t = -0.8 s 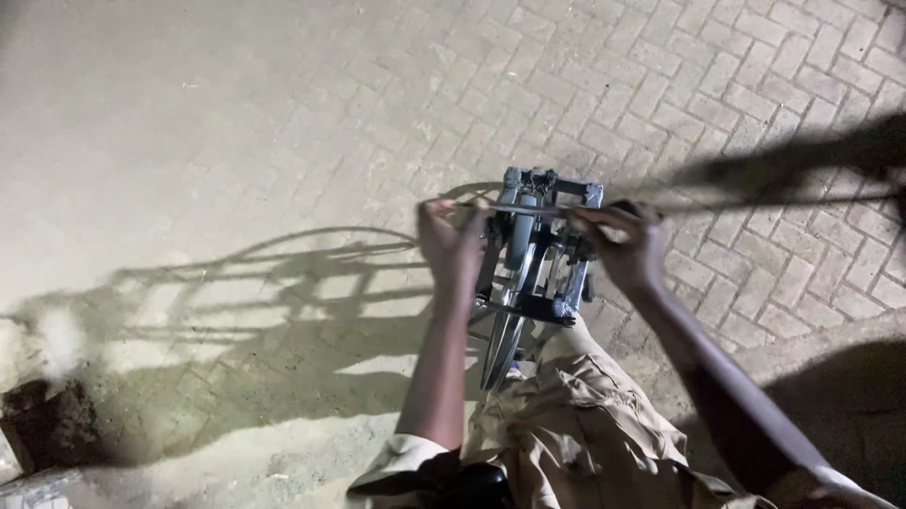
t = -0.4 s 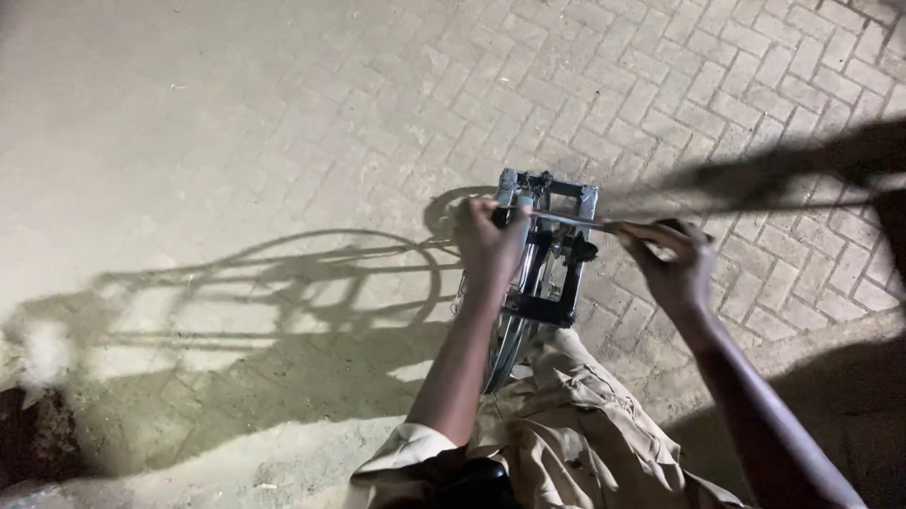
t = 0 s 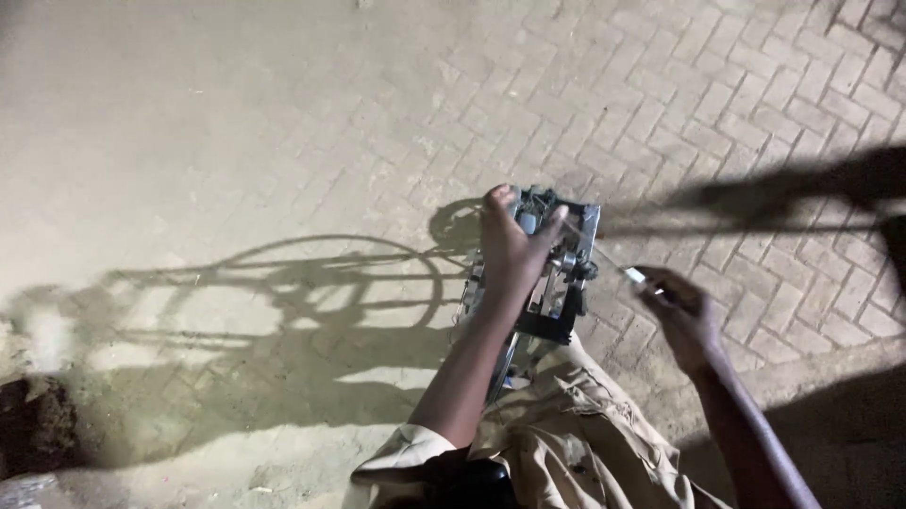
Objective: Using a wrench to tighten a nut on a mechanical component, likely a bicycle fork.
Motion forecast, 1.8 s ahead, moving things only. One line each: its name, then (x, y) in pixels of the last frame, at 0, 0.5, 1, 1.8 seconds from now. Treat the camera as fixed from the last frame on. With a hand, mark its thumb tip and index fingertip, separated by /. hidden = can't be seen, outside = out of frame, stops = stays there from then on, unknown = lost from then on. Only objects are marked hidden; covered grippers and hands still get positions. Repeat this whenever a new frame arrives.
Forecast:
long-bladed knife: (616, 264) (590, 259) (597, 235) (615, 233)
left hand: (567, 209)/(505, 184) (513, 168)/(524, 166) (512, 170)/(517, 179) (530, 182)/(526, 199)
right hand: (641, 288)/(646, 267) (624, 284)/(589, 294) (637, 254)/(617, 268) (663, 234)/(677, 241)

